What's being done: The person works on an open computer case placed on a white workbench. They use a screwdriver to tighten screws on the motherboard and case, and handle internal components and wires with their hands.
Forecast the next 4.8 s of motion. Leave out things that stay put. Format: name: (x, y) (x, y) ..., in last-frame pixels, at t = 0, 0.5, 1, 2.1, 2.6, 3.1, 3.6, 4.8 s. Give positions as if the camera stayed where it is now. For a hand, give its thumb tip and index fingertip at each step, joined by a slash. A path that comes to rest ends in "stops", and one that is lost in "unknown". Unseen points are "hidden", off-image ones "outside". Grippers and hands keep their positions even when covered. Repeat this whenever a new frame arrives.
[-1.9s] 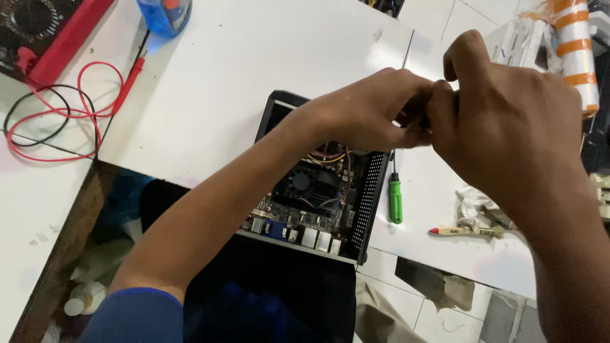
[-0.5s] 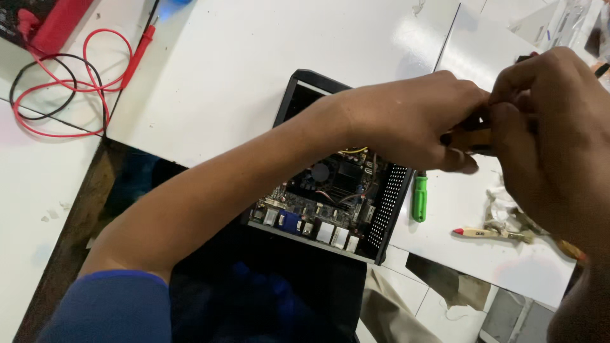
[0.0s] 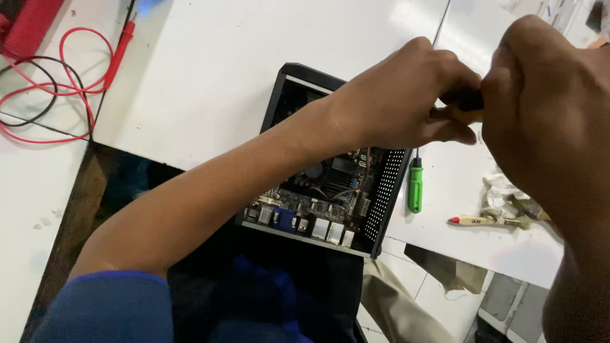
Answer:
black and yellow screwdriver: (469, 107) (471, 106) (484, 131) (479, 119) (487, 107) (497, 111) (491, 122) (498, 118)
left hand: (476, 144)/(467, 117) (463, 133)/(460, 108) (449, 164)/(472, 134) (464, 167)/(480, 113) (469, 153)/(451, 124) (483, 153)/(468, 131) (465, 150)/(473, 132) (477, 158)/(479, 126)
right hand: (517, 49)/(528, 91) (514, 62)/(513, 65) (509, 139)/(500, 91) (468, 121)/(510, 92) (468, 97)/(508, 94) (458, 118)/(508, 106) (475, 134)/(517, 88) (492, 122)/(527, 118)

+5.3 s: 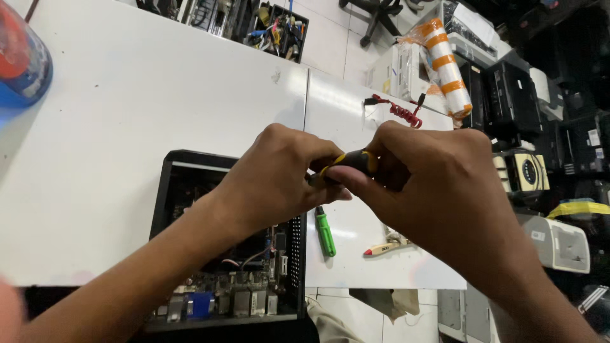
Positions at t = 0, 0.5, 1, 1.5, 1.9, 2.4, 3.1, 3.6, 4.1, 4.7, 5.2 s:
black and yellow screwdriver: (341, 167) (340, 167) (336, 161) (337, 177) (336, 170) (321, 192) (341, 182) (344, 170) (328, 180) (343, 157) (333, 169)
left hand: (349, 200)/(327, 185) (349, 201)/(349, 175) (350, 195)/(325, 176) (337, 204)/(336, 186) (340, 200)/(332, 180) (318, 227)/(321, 168) (311, 199)/(298, 205) (322, 201)/(318, 188) (326, 197)/(319, 186) (313, 187)/(316, 178) (279, 183)/(299, 161)
right hand: (336, 184)/(379, 170) (327, 185)/(381, 167) (347, 173)/(359, 153) (354, 192)/(342, 163) (348, 192)/(354, 160) (351, 193)/(366, 211) (342, 241)/(322, 233) (331, 130)/(342, 179) (349, 136)/(327, 172) (330, 135)/(345, 172) (377, 124)/(347, 150)

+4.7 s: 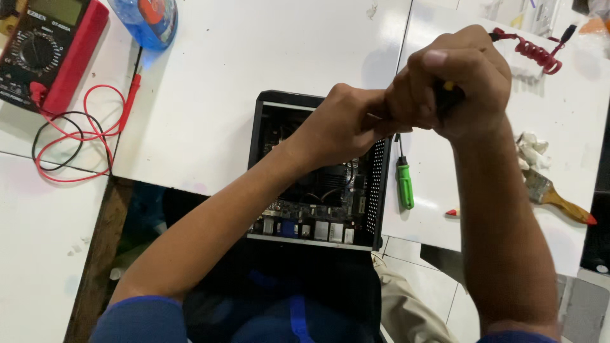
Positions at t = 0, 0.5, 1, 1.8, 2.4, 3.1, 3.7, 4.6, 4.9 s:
black and yellow screwdriver: (440, 97) (427, 107) (417, 105) (432, 109) (414, 115) (416, 122) (419, 112) (408, 136) (412, 110)
open black computer case: (318, 173) (319, 175) (318, 173) (323, 175) (321, 174) (320, 175) (314, 184) (312, 186) (317, 183)
left hand: (399, 132)/(404, 123) (362, 131)/(386, 107) (410, 136)/(409, 114) (362, 133)/(358, 113) (402, 128)/(397, 118) (376, 138)/(384, 111) (395, 129)/(391, 128) (369, 219)/(393, 116) (352, 203)/(373, 106)
right hand: (430, 64)/(441, 112) (496, 49)/(448, 85) (452, 66)/(427, 72) (454, 59)/(447, 101) (434, 79)/(400, 84) (465, 74)/(438, 109) (426, 95)/(413, 123) (455, 93)/(428, 123) (444, 63)/(436, 67)

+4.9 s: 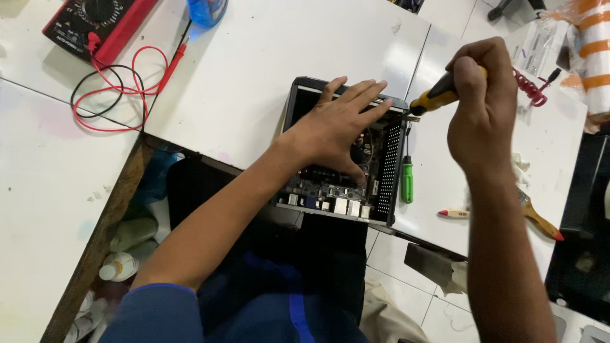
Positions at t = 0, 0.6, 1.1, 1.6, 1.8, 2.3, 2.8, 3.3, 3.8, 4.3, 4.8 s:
black and yellow screwdriver: (434, 98) (432, 96) (440, 96) (428, 95) (433, 103) (432, 100) (440, 106) (432, 105) (441, 107) (437, 110) (459, 109)
open black computer case: (342, 153) (344, 138) (338, 134) (337, 134) (341, 133) stops
left hand: (361, 186)/(392, 101) (362, 173)/(395, 92) (363, 172)/(394, 92) (364, 172)/(394, 92) (366, 174)/(395, 92) (366, 174)/(396, 94) (370, 174)/(396, 93) stops
right hand: (466, 61)/(457, 66) (468, 89)/(437, 94) (441, 74)/(473, 84) (447, 84)/(433, 80) (419, 107)/(455, 105) (453, 89)/(442, 91) (428, 89)/(466, 98) (444, 106)/(436, 97) (442, 87)/(472, 106) (440, 104)/(459, 106) (459, 110)/(467, 97)

